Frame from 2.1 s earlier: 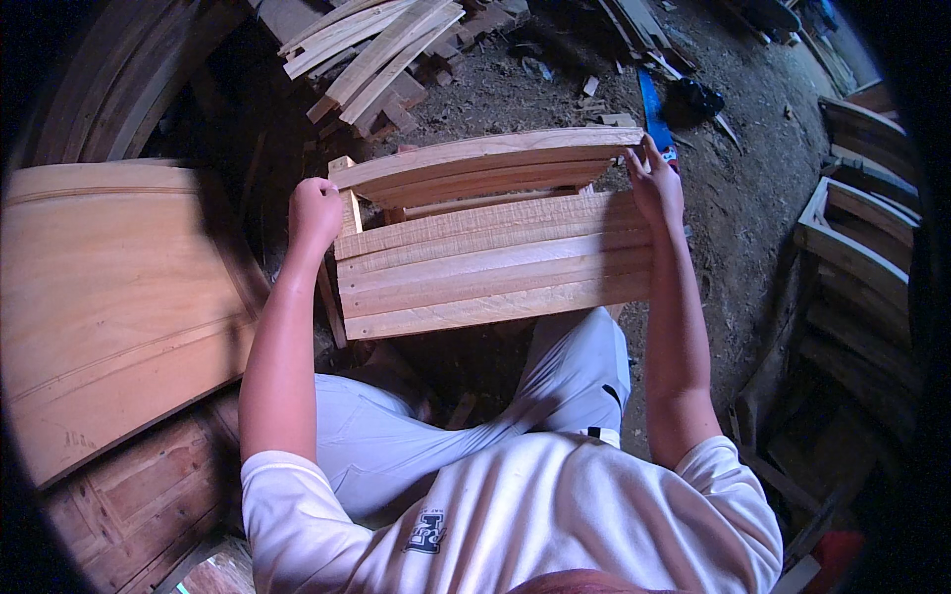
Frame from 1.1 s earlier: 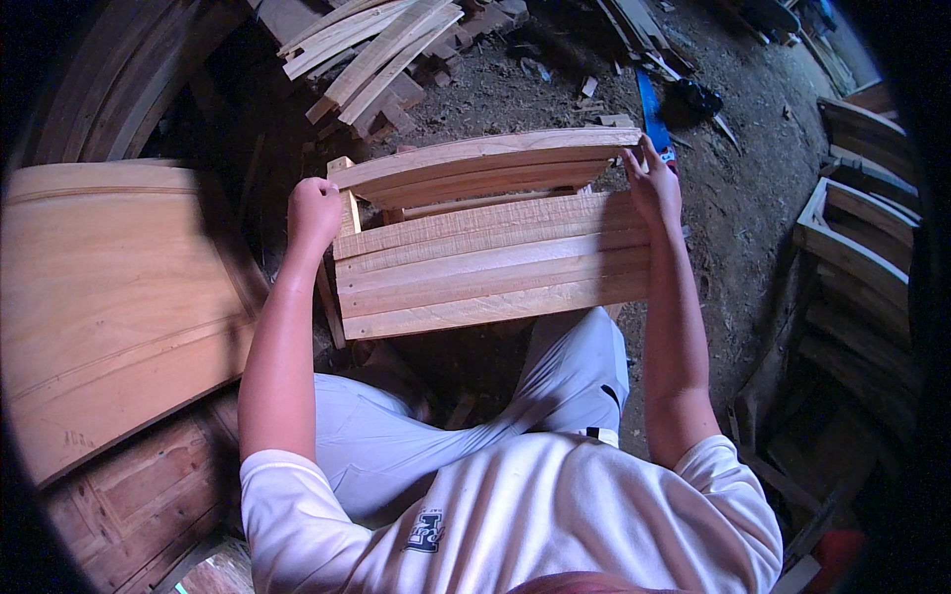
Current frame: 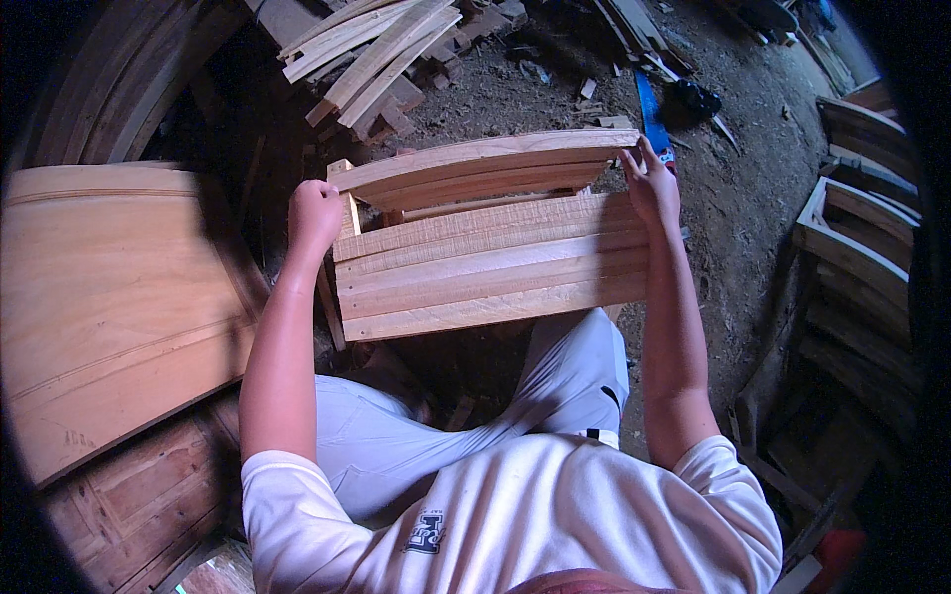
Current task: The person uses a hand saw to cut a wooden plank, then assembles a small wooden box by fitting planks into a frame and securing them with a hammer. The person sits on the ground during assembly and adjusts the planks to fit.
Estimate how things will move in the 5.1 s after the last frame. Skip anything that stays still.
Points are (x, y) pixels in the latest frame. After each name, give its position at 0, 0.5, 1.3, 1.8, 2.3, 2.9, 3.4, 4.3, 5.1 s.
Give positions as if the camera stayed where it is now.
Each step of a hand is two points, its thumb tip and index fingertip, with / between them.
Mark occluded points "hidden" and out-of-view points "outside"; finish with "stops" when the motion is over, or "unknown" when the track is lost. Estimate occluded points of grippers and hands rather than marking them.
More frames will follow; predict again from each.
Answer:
smooth narrow wooden slat: (486, 148) (485, 150) (487, 150) (485, 149) (485, 149) (492, 182) (497, 184) (497, 202) (493, 213)
left hand: (333, 188)/(331, 194) (334, 187)/(332, 194) (328, 195)/(330, 195) (327, 193)/(329, 194) (328, 191)/(330, 192) (337, 214)/(323, 224) (340, 224)/(324, 240) (331, 230)/(314, 251) (335, 243)/(321, 256)
right hand: (623, 152)/(644, 137) (624, 151)/(645, 135) (626, 152)/(645, 135) (624, 151)/(645, 135) (625, 153)/(646, 135) (653, 152)/(654, 172) (658, 152)/(655, 174) (664, 180)/(654, 174) (675, 192)/(662, 185)

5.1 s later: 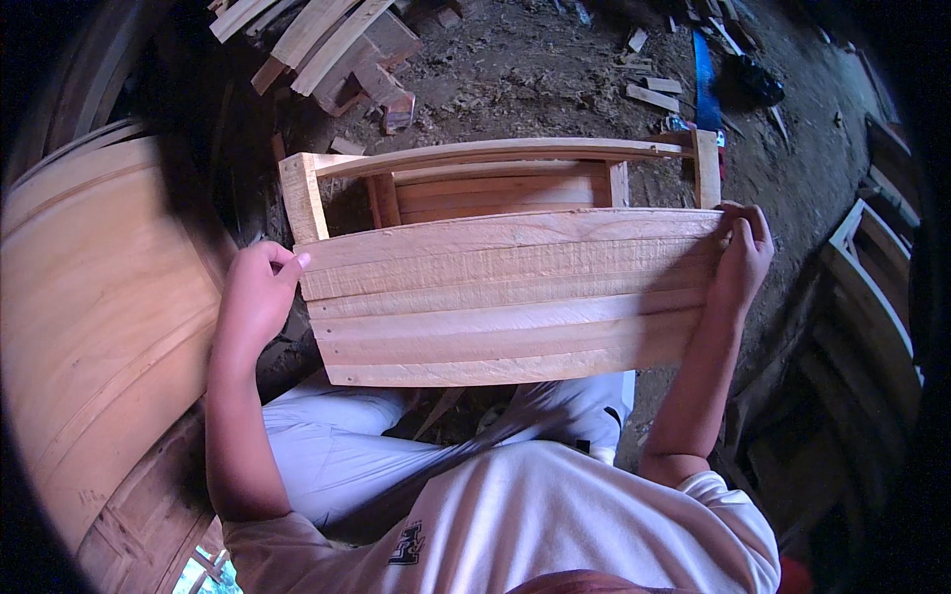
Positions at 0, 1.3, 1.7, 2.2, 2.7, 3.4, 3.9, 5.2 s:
smooth narrow wooden slat: (514, 229) (512, 234) (506, 234) (506, 233) (507, 231) (511, 210) (507, 158) (517, 199)
left hand: (303, 257)/(290, 271) (305, 264)/(293, 278) (307, 261)/(292, 276) (308, 260)/(293, 274) (307, 259)/(293, 273) (299, 240)/(285, 252) (289, 196)/(276, 210) (299, 227)/(282, 243)
right hand: (736, 222)/(724, 208) (738, 226)/(728, 212) (740, 225)/(728, 210) (740, 224)/(728, 209) (739, 220)/(726, 208) (741, 214)/(739, 184) (719, 195)/(739, 161) (740, 198)/(743, 180)

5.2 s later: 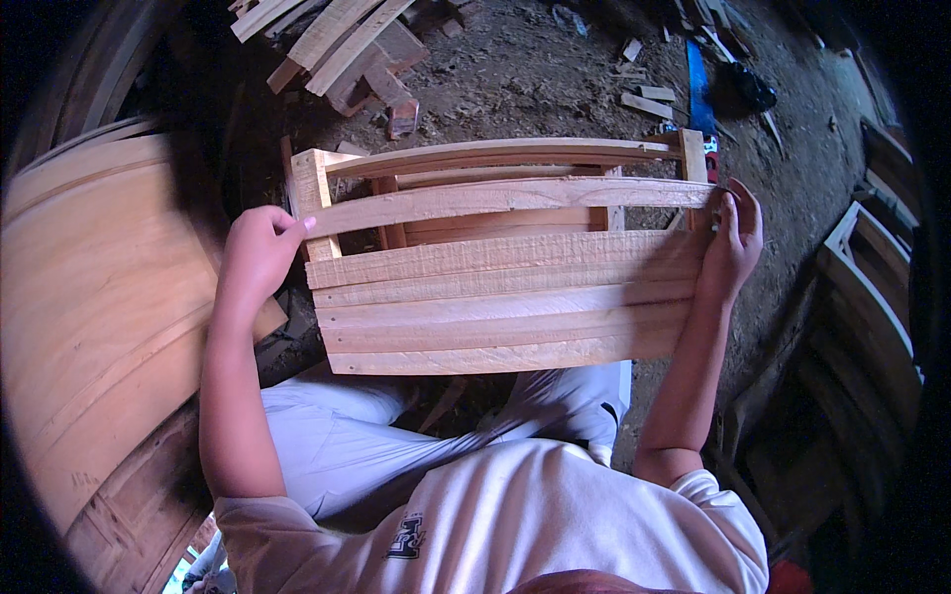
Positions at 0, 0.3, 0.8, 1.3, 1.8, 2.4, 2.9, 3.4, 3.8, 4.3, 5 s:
smooth narrow wooden slat: (514, 195) (513, 213) (525, 220) (525, 221) (523, 219) (519, 217) (497, 226) (477, 213) (466, 210) (459, 211) (432, 168)
left hand: (308, 219)/(290, 235) (312, 239)/(294, 252) (310, 244)/(287, 259) (308, 245)/(287, 260) (306, 245)/(287, 262) (311, 243)/(291, 258) (312, 253)/(292, 269) (329, 239)/(310, 250) (297, 209)/(278, 217) (312, 230)/(289, 230) (307, 230)/(283, 232)
right hand: (728, 194)/(731, 178) (719, 197)/(719, 191) (710, 204)/(713, 204) (706, 215)/(713, 204) (703, 214)/(710, 203) (711, 214)/(713, 205) (705, 210)/(710, 196) (501, 209)/(490, 161) (418, 242)/(403, 209) (415, 249)/(401, 215) (407, 195)/(393, 173)

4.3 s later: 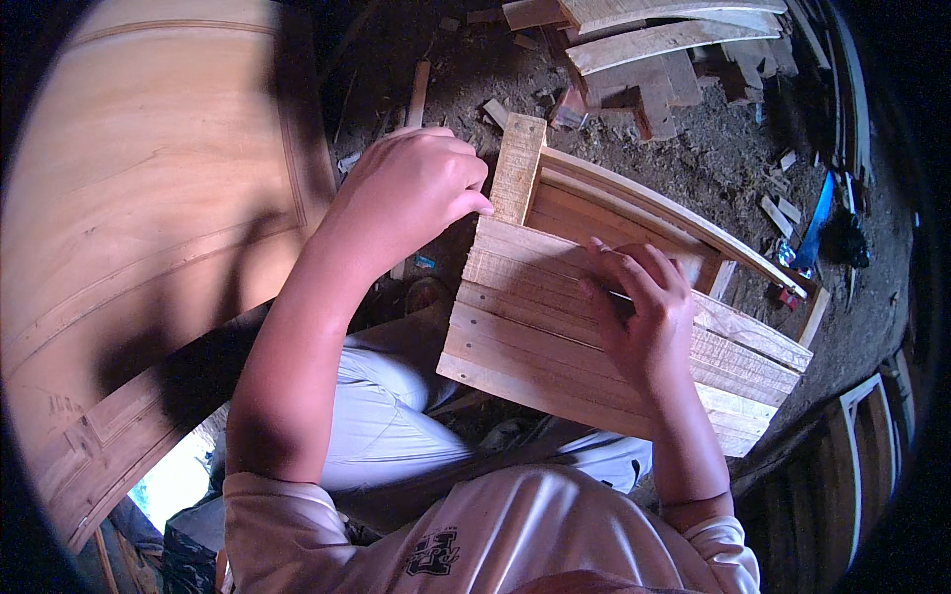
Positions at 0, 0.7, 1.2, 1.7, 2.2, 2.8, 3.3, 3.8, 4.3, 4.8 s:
smooth narrow wooden slat: (661, 278) (670, 230) (663, 248) (664, 250) (672, 253) (674, 256) (680, 233) (683, 226) (688, 236) (699, 236)
left hand: (490, 207)/(459, 192) (478, 201)/(447, 188) (484, 207)/(461, 193) (475, 210)/(465, 190) (474, 210)/(464, 191) (471, 203)/(456, 185) (464, 161)/(448, 163) (468, 165)/(452, 168) (467, 163)/(455, 162) (488, 183)/(510, 148)
right hand: (595, 285)/(601, 246) (626, 236)/(627, 207) (603, 239)/(609, 214) (607, 241)/(609, 215) (605, 245)/(603, 210) (606, 243)/(606, 212) (624, 228)/(624, 197) (619, 213)/(616, 179) (607, 219)/(607, 187) (581, 195)/(589, 172)

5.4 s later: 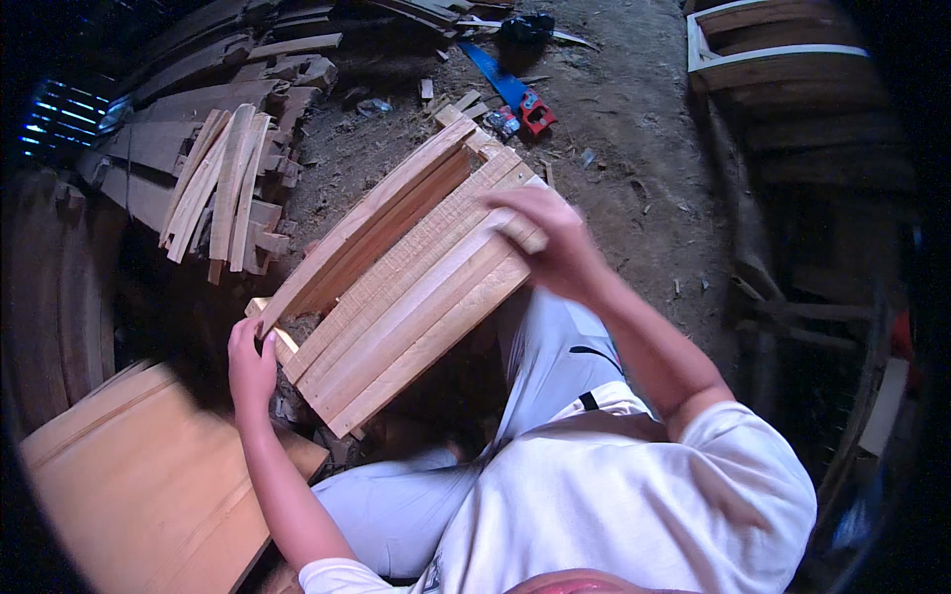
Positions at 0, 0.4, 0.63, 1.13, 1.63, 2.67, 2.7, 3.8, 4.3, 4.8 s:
smooth narrow wooden slat: (364, 211) (375, 201) (366, 203) (376, 235) (375, 239) (377, 246) (377, 246) (421, 262) (518, 398) (499, 375)
left hand: (270, 335)/(260, 321) (310, 293)/(291, 256) (307, 286)/(299, 259) (323, 301)/(316, 275) (328, 298)/(325, 277) (337, 287)/(329, 280) (334, 284)/(327, 277) (378, 314)/(358, 306) (502, 415)/(477, 397) (488, 393)/(458, 384)
right hand: (499, 238)/(487, 204) (640, 297)/(641, 292) (621, 359)/(625, 357) (629, 343)/(632, 341) (620, 347)/(625, 345) (619, 341)/(620, 334) (620, 341)/(621, 334) (573, 344)/(581, 313) (556, 368)/(567, 322) (564, 364)/(573, 320)

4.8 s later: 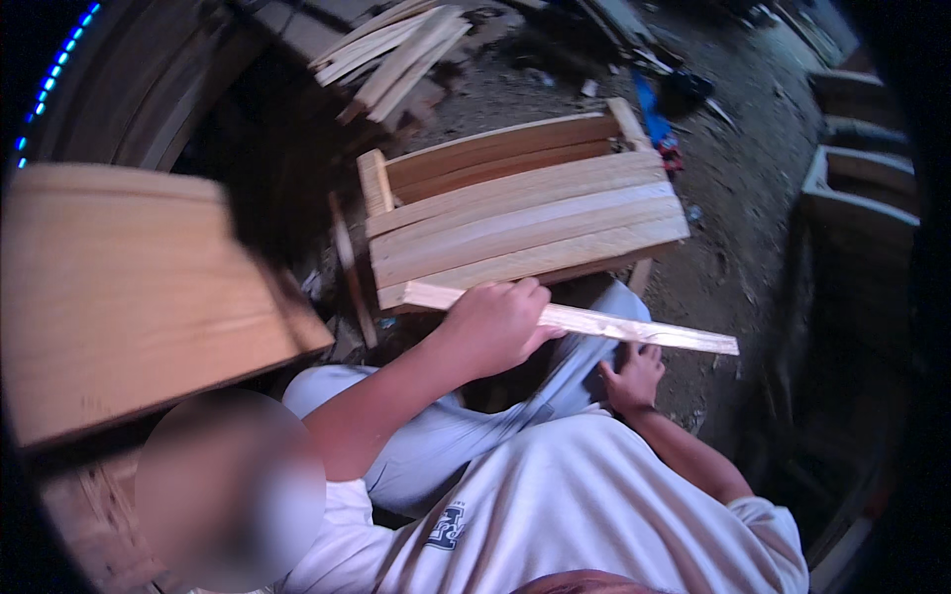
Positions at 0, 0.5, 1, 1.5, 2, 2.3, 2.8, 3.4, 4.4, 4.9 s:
smooth narrow wooden slat: (572, 319) (502, 230) (516, 244) (519, 245) (502, 170) (502, 178) (508, 184) (519, 188) (517, 198) (517, 198)
rough-sawn wooden slat: (513, 184) (513, 184) (513, 184) (513, 184) (513, 184) (513, 184) (517, 192) (522, 202) (520, 209) (520, 210)
left hand: (555, 331)/(530, 311) (489, 250)/(473, 269) (503, 265)/(491, 292) (507, 265)/(490, 293) (468, 213)/(448, 196) (457, 209)/(457, 177) (468, 212)/(464, 188) (467, 219)/(466, 189) (476, 226)/(475, 199) (479, 224)/(477, 200)

